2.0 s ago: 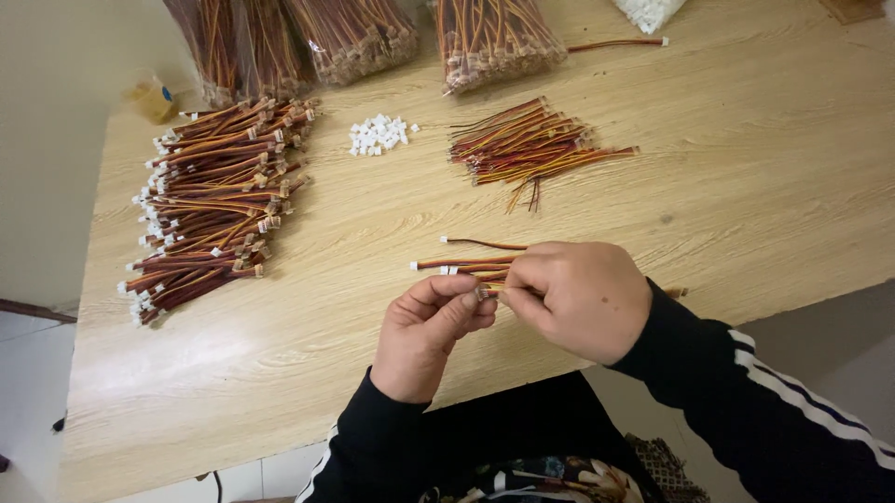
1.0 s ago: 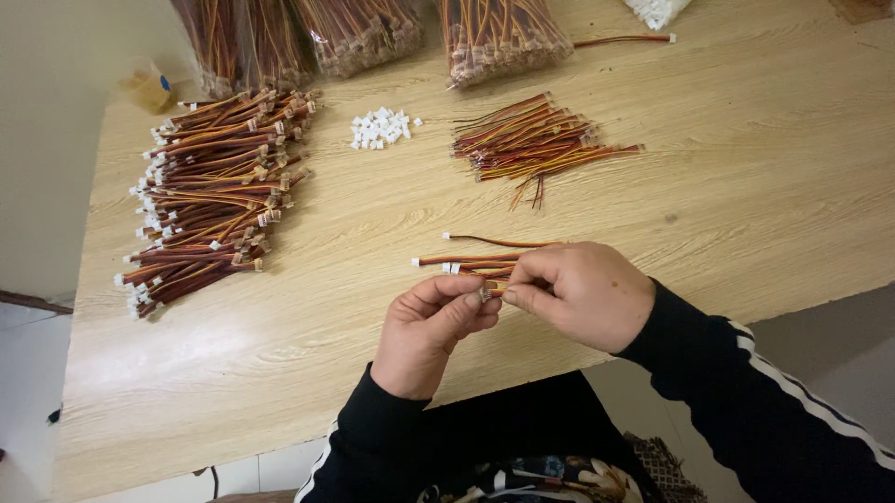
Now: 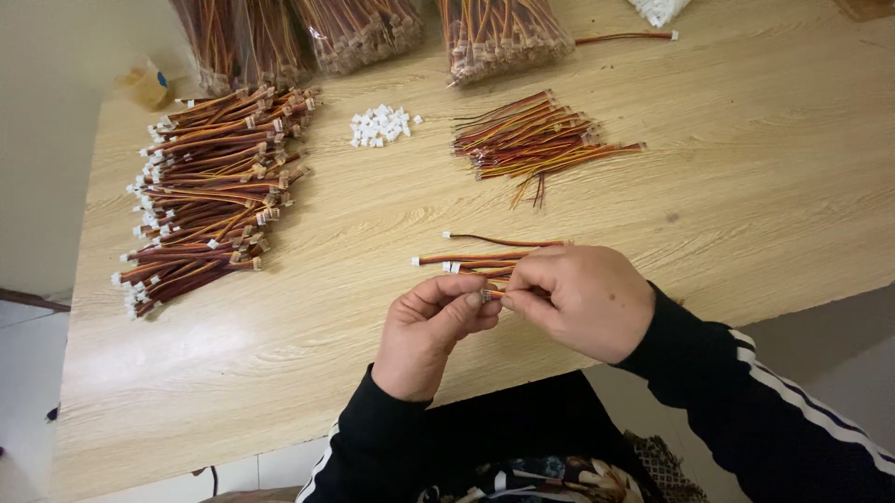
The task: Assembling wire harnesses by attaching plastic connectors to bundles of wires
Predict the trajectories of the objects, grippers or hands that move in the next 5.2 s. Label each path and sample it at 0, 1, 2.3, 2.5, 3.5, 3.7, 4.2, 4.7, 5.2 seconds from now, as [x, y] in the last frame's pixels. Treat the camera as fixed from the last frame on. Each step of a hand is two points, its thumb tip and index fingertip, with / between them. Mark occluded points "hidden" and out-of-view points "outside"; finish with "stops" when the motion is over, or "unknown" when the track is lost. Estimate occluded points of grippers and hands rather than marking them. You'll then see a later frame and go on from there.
red, yellow and brown wire bundle: [499, 293] [497, 288] [497, 290] [496, 284] [493, 281] [491, 279] [491, 275] [487, 277] [488, 258]
small white plastic connector: [485, 295] [482, 288] [482, 291] [480, 287] [478, 285] [475, 277] [478, 277] [474, 278] [475, 262]
left hand: [479, 298]/[482, 282] [477, 293]/[482, 276] [482, 297]/[484, 278] [480, 294]/[481, 272] [477, 287]/[482, 274] [470, 279]/[478, 269] [471, 279]/[481, 270] [469, 277]/[479, 269] [475, 265]/[482, 259]
right hand: [514, 295]/[525, 301] [509, 292]/[515, 297] [508, 287]/[517, 295] [506, 281]/[517, 290] [500, 283]/[511, 291] [496, 282]/[510, 293] [501, 277]/[512, 284] [498, 279]/[509, 287] [493, 255]/[501, 263]

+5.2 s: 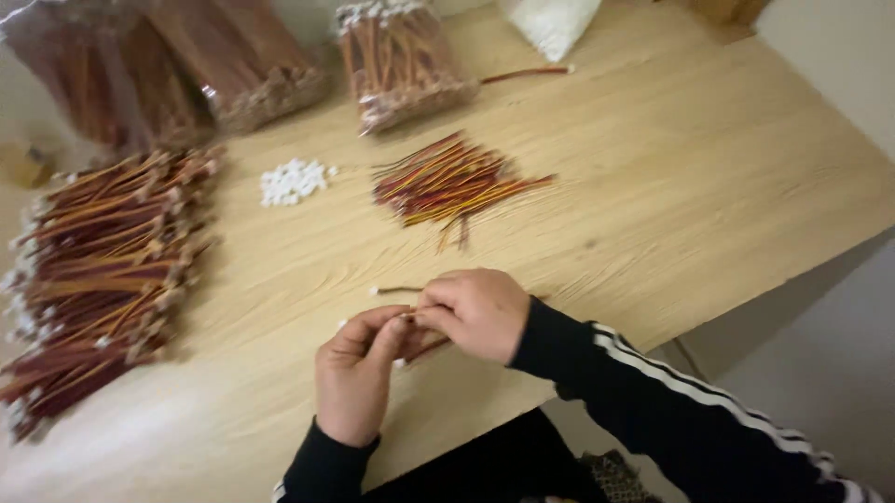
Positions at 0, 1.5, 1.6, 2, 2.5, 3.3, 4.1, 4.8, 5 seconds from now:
red, yellow and brown wire bundle: [417, 313] hidden hidden hidden [435, 310] stops
red, yellow and brown wire bundle: [503, 191] hidden hidden [431, 326] [435, 354] [448, 351] [455, 334] [452, 330] [449, 329]
left hand: [403, 323]/[410, 315] [535, 364]/[539, 343] [535, 371]/[538, 350] [394, 365]/[400, 333] [443, 358]/[457, 355] [442, 354]/[450, 355] [417, 362]/[422, 372] [451, 337]/[459, 326] [443, 335]/[451, 328]

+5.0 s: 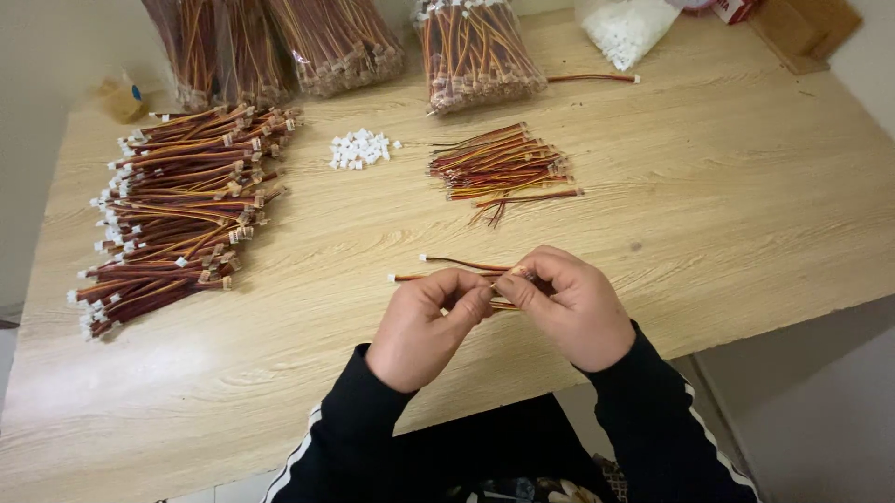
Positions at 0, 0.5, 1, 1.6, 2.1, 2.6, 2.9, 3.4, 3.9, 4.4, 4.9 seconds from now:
red, yellow and brown wire bundle: [501, 281] [508, 279] [512, 275] [493, 293] [468, 260] [504, 198] [506, 198] [501, 219] [481, 281] [476, 299] [474, 299]
small white plastic connector: [396, 144] [396, 144] [396, 144] [396, 144] [396, 144] [394, 145] [408, 163] [439, 204] [449, 278] [452, 299] [452, 297]
left hand: [488, 293]/[495, 289] [459, 303]/[467, 306] [457, 295]/[463, 297] [467, 299]/[472, 302] [452, 265]/[455, 269] [392, 152]/[388, 139] [405, 144]/[398, 148] [442, 204]/[435, 190] [440, 279]/[447, 266] [440, 298]/[451, 284] [442, 299]/[451, 284]
right hand: [500, 281]/[512, 296] [550, 254]/[556, 280] [555, 251]/[563, 227] [496, 288]/[499, 295] [478, 259]/[478, 266] [504, 196]/[506, 206] [510, 196]/[513, 209] [508, 217]/[512, 232] [494, 282]/[498, 293] [486, 299]/[490, 310] [488, 297]/[490, 310]

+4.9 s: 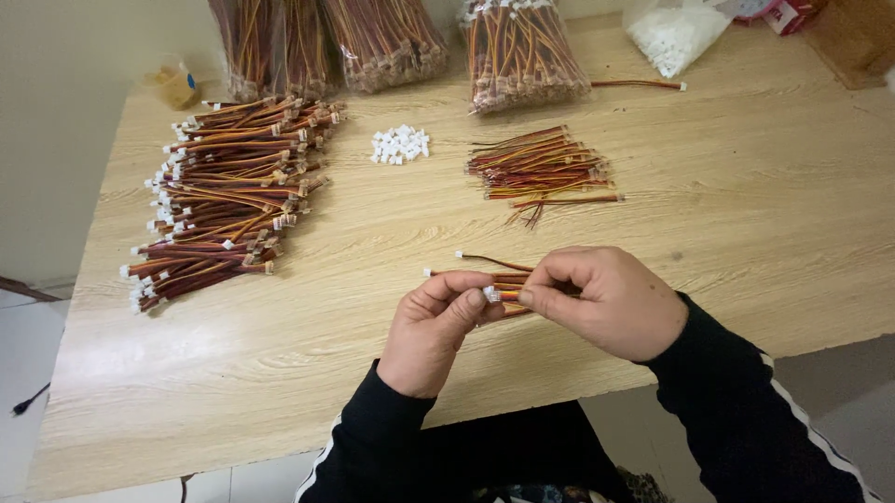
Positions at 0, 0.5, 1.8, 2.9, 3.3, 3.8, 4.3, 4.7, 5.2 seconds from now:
small white plastic connector: [491, 293] [493, 297] [501, 292] [502, 295] [503, 294] stops
left hand: [480, 295]/[489, 281] [483, 296]/[492, 282] [488, 294]/[495, 282] [490, 294]/[498, 280] [489, 291]/[495, 279] [496, 290]/[502, 277] [490, 294]/[497, 281] [494, 291]/[502, 280] [500, 291]/[508, 278]
right hand: [531, 295]/[532, 308] [530, 296]/[536, 310] [534, 287]/[549, 297] stops

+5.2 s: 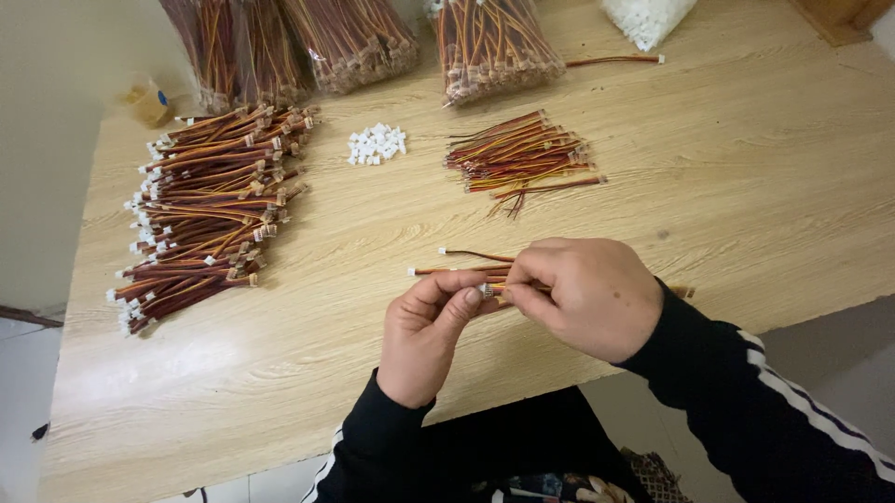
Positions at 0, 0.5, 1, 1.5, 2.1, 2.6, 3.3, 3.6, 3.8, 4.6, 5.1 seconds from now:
left hand: [478, 287]/[486, 272] [488, 289]/[494, 273] [490, 289]/[494, 272] [489, 294]/[494, 274] [489, 295]/[491, 277] [494, 284]/[499, 267] [482, 286]/[485, 270] [478, 285]/[483, 268] [478, 285]/[482, 268] [496, 303]/[497, 297] [453, 265]/[456, 259]
right hand: [512, 286]/[529, 295] [516, 286]/[529, 293] [512, 288]/[528, 298] [510, 289]/[522, 294] [510, 289]/[518, 297] [508, 282]/[518, 292] [503, 283]/[506, 287] [500, 281]/[508, 288] [501, 278]/[508, 288] [505, 289]/[518, 302] [592, 193]/[594, 182]

